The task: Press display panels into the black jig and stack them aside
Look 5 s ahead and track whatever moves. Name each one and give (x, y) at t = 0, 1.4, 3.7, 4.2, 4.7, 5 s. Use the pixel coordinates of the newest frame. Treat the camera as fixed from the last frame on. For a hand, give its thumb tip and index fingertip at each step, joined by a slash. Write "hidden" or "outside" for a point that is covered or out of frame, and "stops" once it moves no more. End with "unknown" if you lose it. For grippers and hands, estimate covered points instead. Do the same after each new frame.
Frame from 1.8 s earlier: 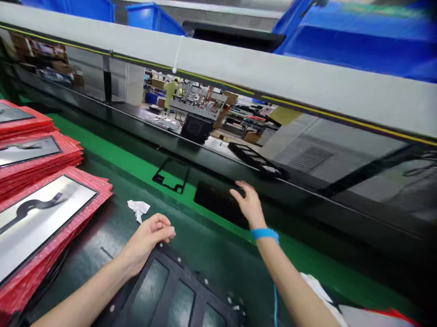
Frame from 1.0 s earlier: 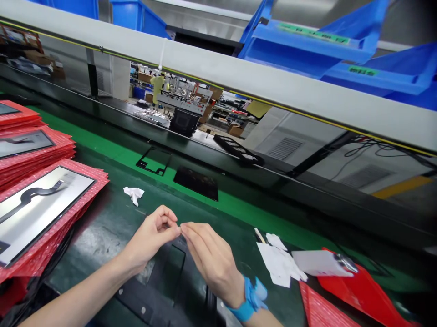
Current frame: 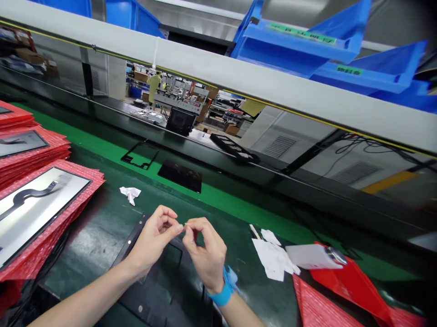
black display panel: hidden hidden hidden hidden (207, 298) (183, 279)
black plastic bezel frame: (321, 225) (321, 225) (173, 275) (167, 272) (167, 272) hidden
right hand: (189, 227)/(186, 232) outside unknown

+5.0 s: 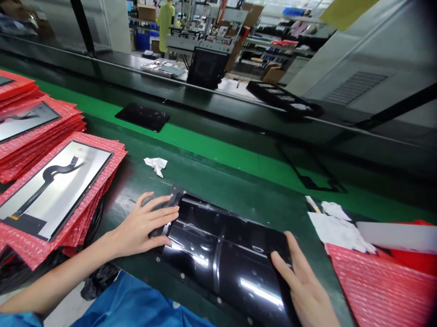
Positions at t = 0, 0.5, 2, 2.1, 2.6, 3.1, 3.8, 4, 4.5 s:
black display panel: (229, 259) (218, 250) (219, 254) (216, 253) (206, 248) (209, 246) (199, 243) (202, 243) (206, 245)
left hand: (168, 239)/(178, 214) (170, 237)/(179, 210) (166, 237)/(179, 216) (165, 244)/(178, 215) (172, 233)/(175, 208) (181, 220)/(185, 192) unknown
right hand: (273, 247)/(288, 232) (258, 238)/(274, 225) (255, 242)/(276, 234) (254, 245)/(268, 237) (278, 256)/(264, 238) (270, 254)/(253, 230) (258, 313)/(261, 253) (255, 304)/(261, 253) (257, 237)/(246, 218)

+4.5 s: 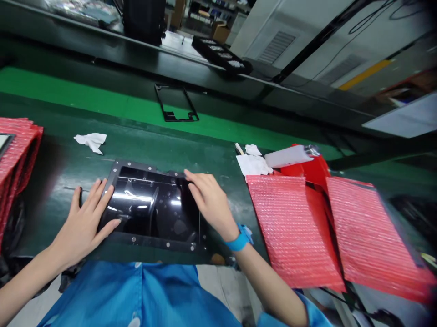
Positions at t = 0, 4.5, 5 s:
black display panel: (153, 207) outside outside
black plastic bezel frame: (177, 104) (167, 208) (163, 210)
left hand: (120, 220)/(115, 188) (119, 230)/(131, 216) unknown

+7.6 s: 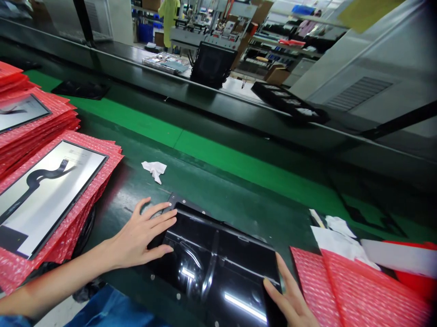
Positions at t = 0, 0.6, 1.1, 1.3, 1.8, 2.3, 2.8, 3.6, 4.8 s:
black display panel: (218, 268) (216, 268) (217, 270) (219, 271) (221, 271) (212, 267) (207, 263) (206, 265) (202, 264)
left hand: (168, 246)/(180, 219) (168, 245)/(179, 218) (161, 235)/(174, 215) (161, 240)/(177, 222) (164, 257)/(178, 225) (165, 257)/(177, 223) (180, 237)/(182, 204) (173, 236)/(181, 207) (158, 274)/(163, 228)
right hand: (264, 290)/(279, 258) (266, 276)/(275, 255) (262, 277)/(277, 259) (264, 273)/(282, 263) (264, 280)/(283, 264) (259, 280)/(264, 263) (278, 275)/(263, 247) (275, 310)/(252, 274) (262, 258)/(256, 234)

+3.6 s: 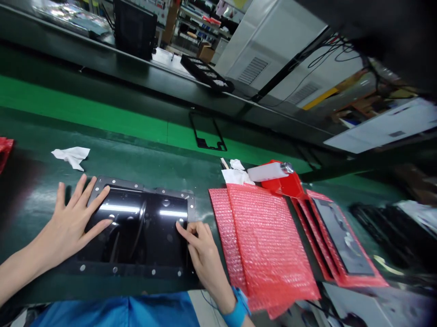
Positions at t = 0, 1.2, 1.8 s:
left hand: (107, 218)/(109, 188) (94, 260)/(87, 215) unknown
right hand: (194, 236)/(177, 219) (181, 204)/(176, 187) (154, 199)/(146, 192)

